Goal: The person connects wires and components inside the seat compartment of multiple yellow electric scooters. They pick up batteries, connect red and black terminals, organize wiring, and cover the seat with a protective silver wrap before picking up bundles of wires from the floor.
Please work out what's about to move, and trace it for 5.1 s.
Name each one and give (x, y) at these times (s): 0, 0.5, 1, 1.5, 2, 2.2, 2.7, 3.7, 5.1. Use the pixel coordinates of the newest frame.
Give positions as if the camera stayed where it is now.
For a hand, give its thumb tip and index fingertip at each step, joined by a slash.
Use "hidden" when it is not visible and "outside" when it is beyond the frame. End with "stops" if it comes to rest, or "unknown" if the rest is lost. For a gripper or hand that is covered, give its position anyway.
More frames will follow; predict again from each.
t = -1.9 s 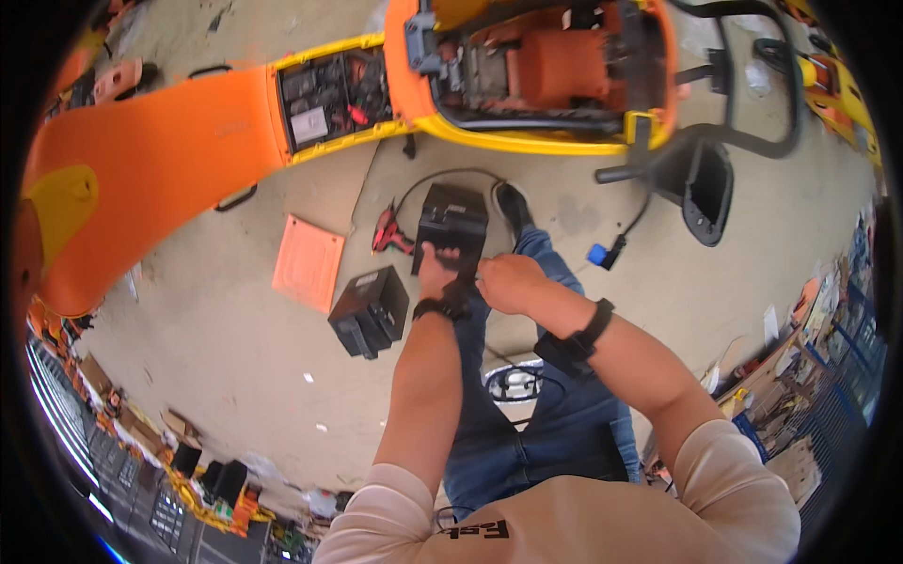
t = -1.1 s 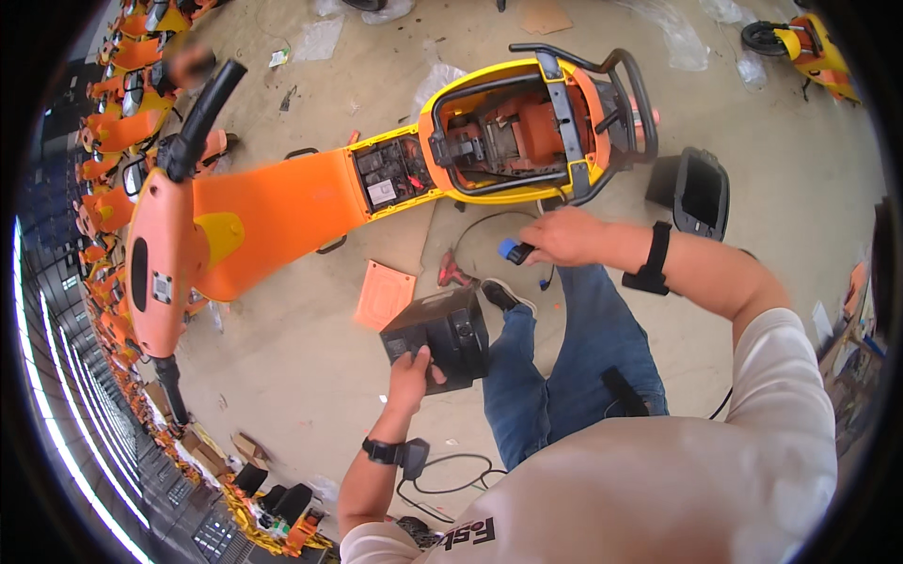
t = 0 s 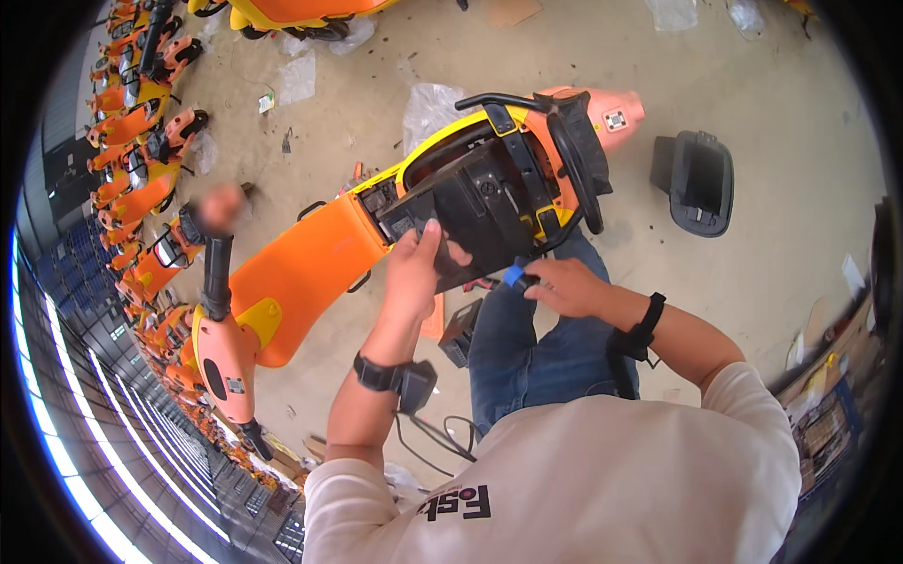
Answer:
black battery pack with strap handle: (463, 219) (450, 205) (445, 210) (445, 209) (447, 209) (447, 210) (441, 205) (453, 187) (458, 199)
blue battery plug on black cable: (518, 278) (504, 182) (506, 183) (508, 179) (509, 177) (508, 177) (507, 169) hidden hidden
left hand: (432, 223)/(446, 239) (458, 203)/(468, 215) (461, 205)/(472, 217) (465, 202)/(475, 213) (467, 201)/(476, 213) (467, 202)/(475, 212) (470, 194)/(476, 207) (466, 176)/(470, 182) (413, 398)/(417, 390)
right hand: (531, 293)/(528, 277) (506, 184)/(510, 204) (507, 188)/(515, 200) (508, 185)/(514, 197) (506, 181)/(518, 194) (507, 181)/(517, 194) (504, 173)/(515, 187) (556, 137)/(558, 102) unknown

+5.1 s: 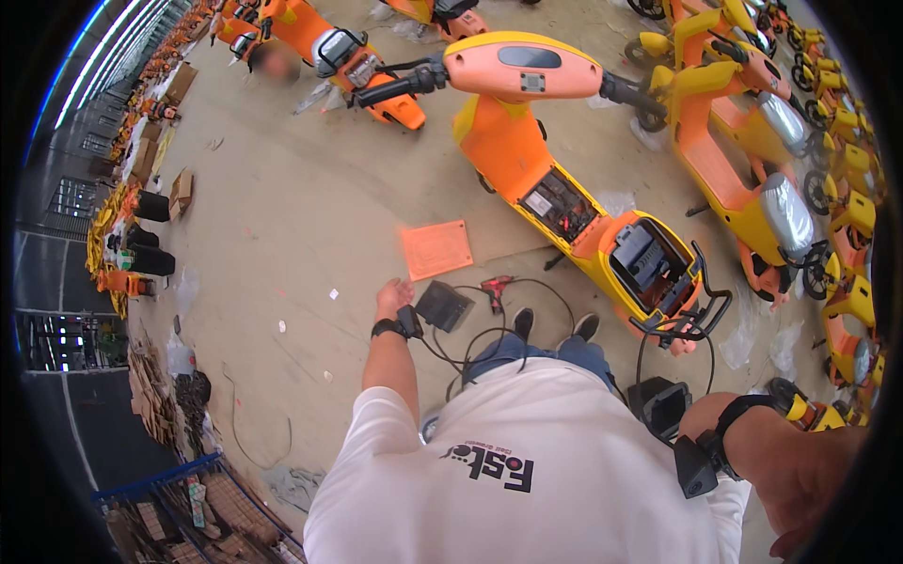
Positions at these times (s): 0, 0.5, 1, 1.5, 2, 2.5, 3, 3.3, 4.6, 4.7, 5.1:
black battery pack with strap handle: (443, 305) (443, 305) (443, 305) (443, 305) (451, 301) (479, 330) (540, 365) (600, 430) (694, 455) (706, 447) (761, 395)
left hand: (393, 279)/(402, 281) (402, 288)/(407, 291) (440, 251)/(444, 259) (407, 334)/(406, 334) (439, 306)/(434, 306) (457, 329)/(448, 328) (529, 363)/(524, 352) (587, 422)/(588, 410) (679, 455)/(677, 452) (695, 444)/(691, 447) (748, 400)/(746, 405)

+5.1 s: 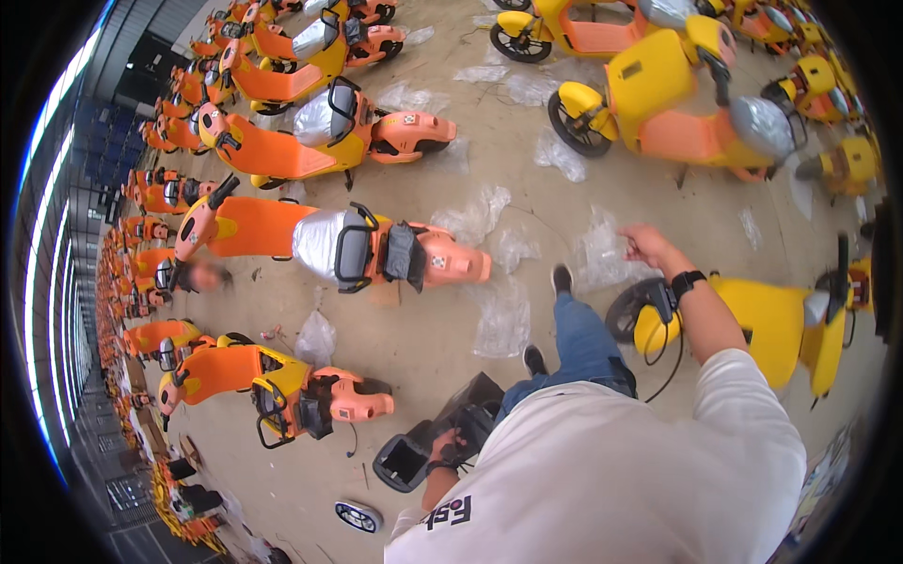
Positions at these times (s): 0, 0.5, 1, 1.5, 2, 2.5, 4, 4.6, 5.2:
black battery pack with strap handle: (470, 415) (467, 274) (450, 123) (410, 55) (393, 17) outside outside outside outside
left hand: (456, 427)/(461, 431) (465, 288)/(462, 294) (453, 138)/(452, 141) (411, 63)/(412, 63) (388, 24)/(390, 25) outside outside outside outside
right hand: (621, 231)/(623, 236) (535, 77)/(538, 78) (492, 3)/(495, 4) outside outside outside outside outside outside

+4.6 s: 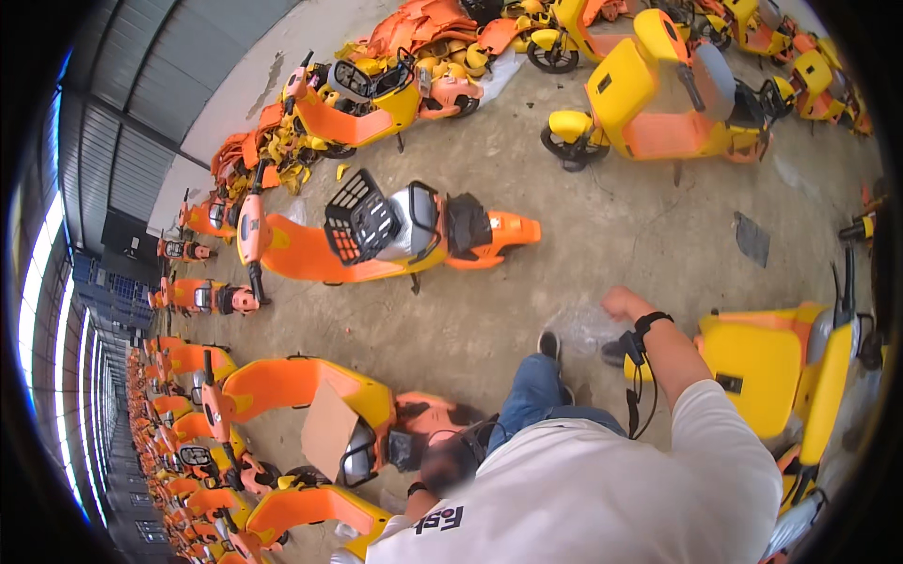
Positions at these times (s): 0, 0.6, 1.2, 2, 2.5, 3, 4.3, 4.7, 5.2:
black battery pack with strap handle: (463, 451) (495, 316) (514, 264) hidden hidden (383, 158) (364, 67) (366, 72) (381, 84)
blue battery plug on black cable: hidden hidden hidden (395, 74) (395, 74) (405, 85) (389, 101) (377, 97) (395, 81)
left hand: (451, 463)/(446, 469) (488, 330)/(490, 334) (513, 273)/(520, 277) (436, 200)/(443, 203) (424, 176)/(430, 180) (388, 160)/(390, 164) (361, 71)/(359, 73) (367, 77)/(366, 80) (385, 86)/(383, 88)
right hand: (603, 320)/(602, 320) (567, 150)/(569, 154) (510, 107)/(512, 109) (415, 109)/(419, 112) (391, 92)/(396, 97) (408, 88)/(413, 93) (395, 111)/(395, 108) (379, 105)/(383, 103) (395, 84)/(396, 91)

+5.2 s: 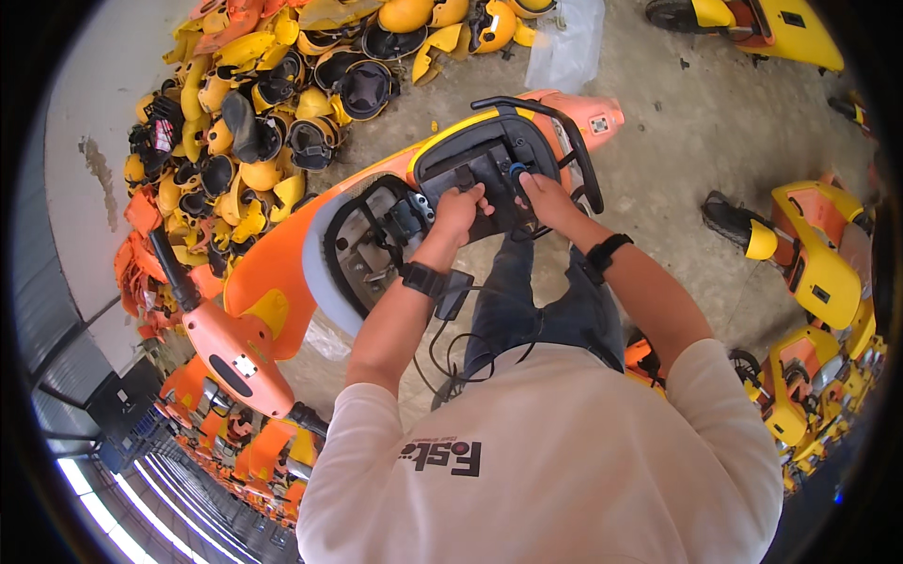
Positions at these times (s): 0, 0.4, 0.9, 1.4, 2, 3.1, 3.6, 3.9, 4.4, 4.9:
blue battery plug on black cable: (519, 172) (509, 171) (507, 168) (507, 163) (505, 157) hidden hidden hidden hidden hidden
left hand: (482, 184)/(481, 194) (485, 186)/(484, 194) (486, 186)/(486, 195) (488, 183)/(487, 192) (491, 182)/(490, 190) (446, 427)/(449, 427) (367, 352)/(369, 345) (354, 373)/(352, 355) (401, 475)/(382, 435) (539, 445)/(559, 398)
right hand: (520, 179)/(523, 195) (514, 169)/(513, 184) (515, 168)/(520, 181) (521, 165)/(532, 160) (519, 194)/(526, 193) (710, 208)/(714, 213) (561, 106)/(566, 105) (358, 129)/(351, 90) (395, 339)/(327, 248) (486, 299)/(467, 276)

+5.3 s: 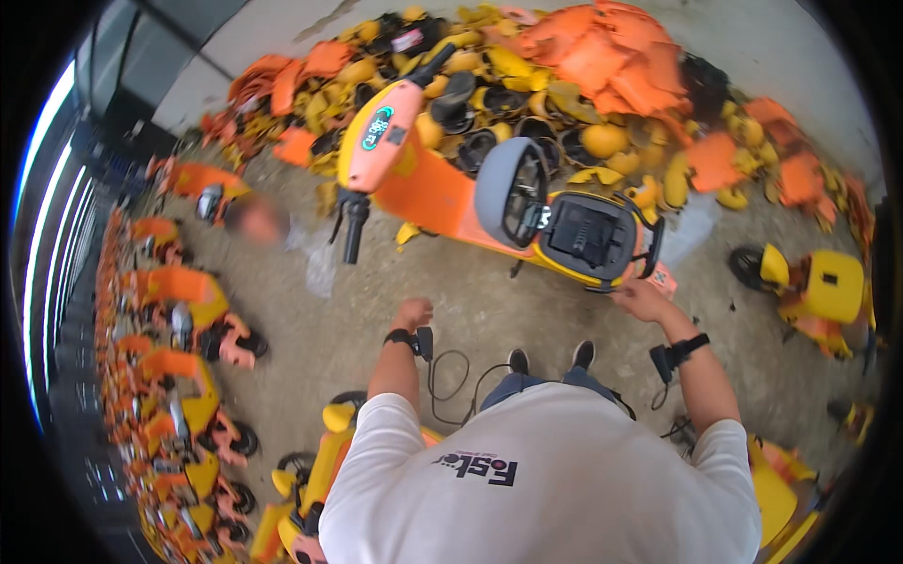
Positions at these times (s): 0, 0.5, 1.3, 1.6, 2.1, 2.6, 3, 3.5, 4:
hinged scooter seat with silver cover: (511, 192) (511, 192) (511, 192) (509, 195) (582, 225) (581, 232) (577, 243) stops
left hand: (428, 303)/(431, 303) (426, 350)/(431, 351) (459, 197)/(443, 198) (506, 171)/(489, 169) (546, 218)/(542, 222) (615, 224)/(604, 235) (636, 244)/(625, 249) (632, 242)/(622, 248) (627, 247)/(620, 251)
right hand: (615, 301)/(618, 294) (646, 242)/(662, 232) (638, 254)/(649, 253) (648, 267)/(654, 263) (625, 264)/(635, 274) (616, 241)/(610, 250) (627, 250)/(622, 261) (619, 251)/(616, 255) (615, 253)/(618, 258)

